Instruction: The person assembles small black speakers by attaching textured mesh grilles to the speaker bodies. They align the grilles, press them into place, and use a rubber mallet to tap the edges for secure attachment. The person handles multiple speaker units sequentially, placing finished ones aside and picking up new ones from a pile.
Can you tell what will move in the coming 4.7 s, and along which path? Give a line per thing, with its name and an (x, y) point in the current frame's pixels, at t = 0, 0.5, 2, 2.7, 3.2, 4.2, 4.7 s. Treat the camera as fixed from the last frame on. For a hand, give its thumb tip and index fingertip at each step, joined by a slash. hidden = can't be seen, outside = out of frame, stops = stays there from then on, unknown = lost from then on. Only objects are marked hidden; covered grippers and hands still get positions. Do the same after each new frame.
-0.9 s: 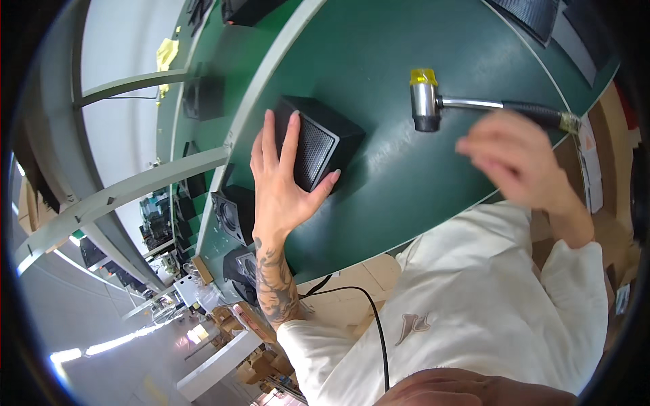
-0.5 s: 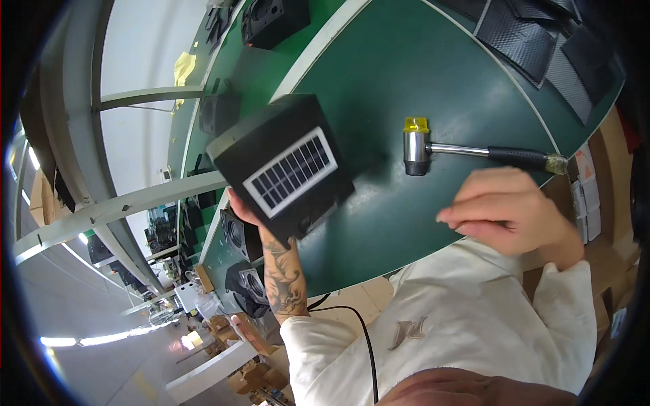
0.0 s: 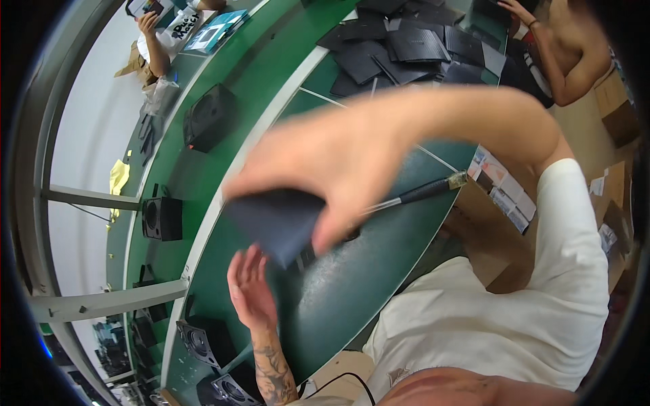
black speaker with solar panel: (282, 223) (287, 36) (285, 32) (285, 32) hidden hidden hidden
black speaker with orange tab: (210, 118) (210, 118) (307, 285) (305, 285) (309, 284) (311, 286) (302, 340)
black mesh grille: (402, 71) (402, 71) (394, 96) (367, 128) (335, 150) (298, 286) (267, 325)
left hand: (235, 287)/(247, 258) (269, 281)/(271, 271) (274, 285)/(255, 257) (274, 283)/(254, 256) (276, 282)/(258, 255) (255, 287)/(252, 256) (244, 323)/(219, 284)
right hand: (317, 232)/(247, 188) (255, 46)/(241, 35) (404, 122)/(402, 84) (381, 157)/(373, 107) (354, 157)/(324, 133) (343, 279)/(281, 279) (324, 313)/(249, 306)

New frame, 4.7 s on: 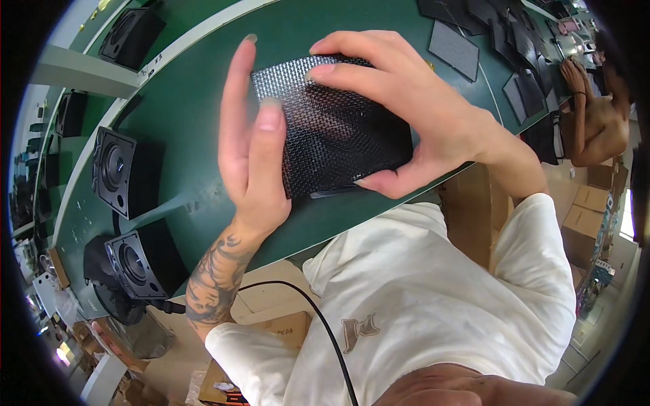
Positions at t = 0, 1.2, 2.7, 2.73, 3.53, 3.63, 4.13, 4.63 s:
black speaker with orange tab: (340, 189) (354, 128) (350, 128) (348, 126) (325, 70) (317, 74) (342, 66) (344, 72)
black mesh grille: (333, 124) (351, 109) (349, 110) (346, 109) (326, 96) (323, 94) (346, 91) (349, 91)
left hand: (262, 114)/(253, 44) (285, 98)/(303, 62) (286, 69)/(303, 61) (283, 68)/(301, 60) (298, 107)/(248, 60) (290, 108)/(240, 57) (301, 101)/(239, 42) (308, 109)/(275, 55)
right hand: (374, 166)/(316, 79) (364, 159)/(329, 93) (359, 143)/(317, 94) (354, 142)/(309, 92) (379, 81)/(335, 43) (377, 88)/(333, 51) (354, 84)/(389, 4) (370, 91)/outside

